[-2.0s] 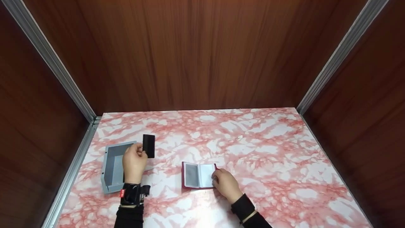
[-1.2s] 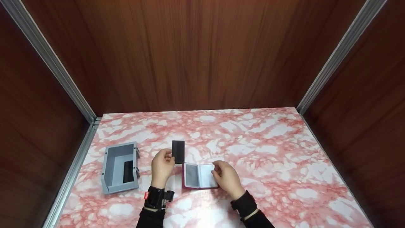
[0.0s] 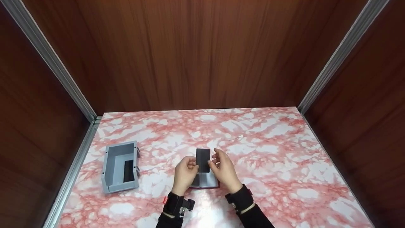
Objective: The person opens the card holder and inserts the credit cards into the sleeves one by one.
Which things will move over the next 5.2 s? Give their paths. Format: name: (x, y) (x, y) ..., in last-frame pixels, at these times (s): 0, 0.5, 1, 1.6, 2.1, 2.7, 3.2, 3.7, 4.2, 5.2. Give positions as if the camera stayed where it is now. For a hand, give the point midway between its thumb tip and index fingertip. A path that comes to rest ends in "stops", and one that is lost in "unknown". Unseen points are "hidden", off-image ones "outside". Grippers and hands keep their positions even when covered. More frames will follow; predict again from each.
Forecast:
black credit card: (202, 160) (204, 160) (205, 161) (205, 160) (206, 160) (209, 162) (209, 163) (208, 165) (206, 167) (203, 169)
left hand: (200, 161) (202, 161) (202, 161) (202, 161) (201, 161) (191, 160) (186, 164) (187, 167) stops
right hand: (215, 153) (214, 153) (213, 154) (213, 154) (214, 155) (217, 156) (217, 157) (216, 159) (214, 161) (212, 163)

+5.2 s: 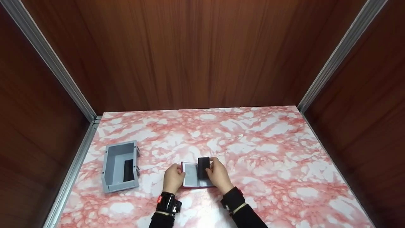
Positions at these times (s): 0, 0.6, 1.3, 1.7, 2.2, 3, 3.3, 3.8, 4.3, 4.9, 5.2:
black credit card: (203, 168) (203, 170) (201, 173) (199, 174) (195, 174) (192, 174) stops
right hand: (211, 162) (211, 164) (209, 166) (207, 167) (204, 169) (201, 170) (201, 170) (201, 170) (203, 169) (209, 162) (212, 163)

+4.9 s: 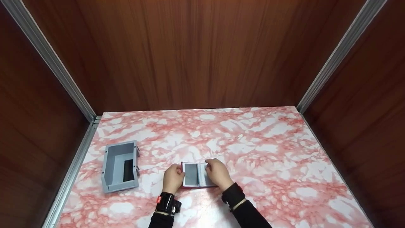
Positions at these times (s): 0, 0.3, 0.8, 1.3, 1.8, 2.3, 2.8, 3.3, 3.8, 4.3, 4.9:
right hand: (209, 163) (212, 163) (214, 165) (214, 166) (214, 167) (213, 167) (210, 170) (207, 171) (202, 172) stops

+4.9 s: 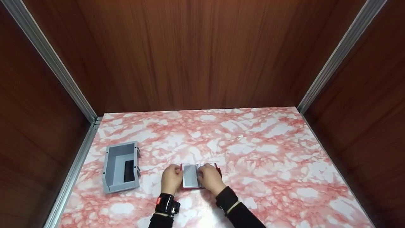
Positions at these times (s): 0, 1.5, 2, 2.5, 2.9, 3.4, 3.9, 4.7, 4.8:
left hand: (184, 168) (185, 170) (183, 167) (169, 159) (148, 153) (132, 156) (128, 163) (130, 168) (130, 168)

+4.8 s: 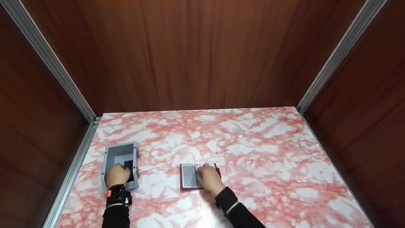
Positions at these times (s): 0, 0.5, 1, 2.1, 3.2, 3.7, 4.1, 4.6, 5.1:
black credit card: (130, 170) (132, 170) (132, 170) (132, 170) (132, 168) (130, 167) (129, 165) (128, 162) (125, 157)
left hand: (129, 168) (130, 166) (129, 165) (130, 166) (131, 165) (129, 165) (127, 163) (124, 160) (123, 154)

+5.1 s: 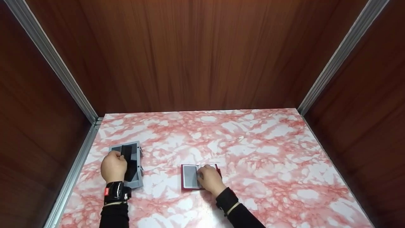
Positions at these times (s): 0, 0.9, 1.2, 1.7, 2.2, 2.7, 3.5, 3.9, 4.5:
black credit card: (127, 156) (141, 151) (147, 151) (156, 151) (171, 155) (183, 159) (195, 164) (197, 167) (198, 167)
left hand: (124, 154) (139, 148) (145, 149) (155, 149) (169, 152) (182, 156) (193, 161) (196, 163) (197, 164)
right hand: (202, 173) (202, 173) (203, 172) (205, 168) (205, 162) stops

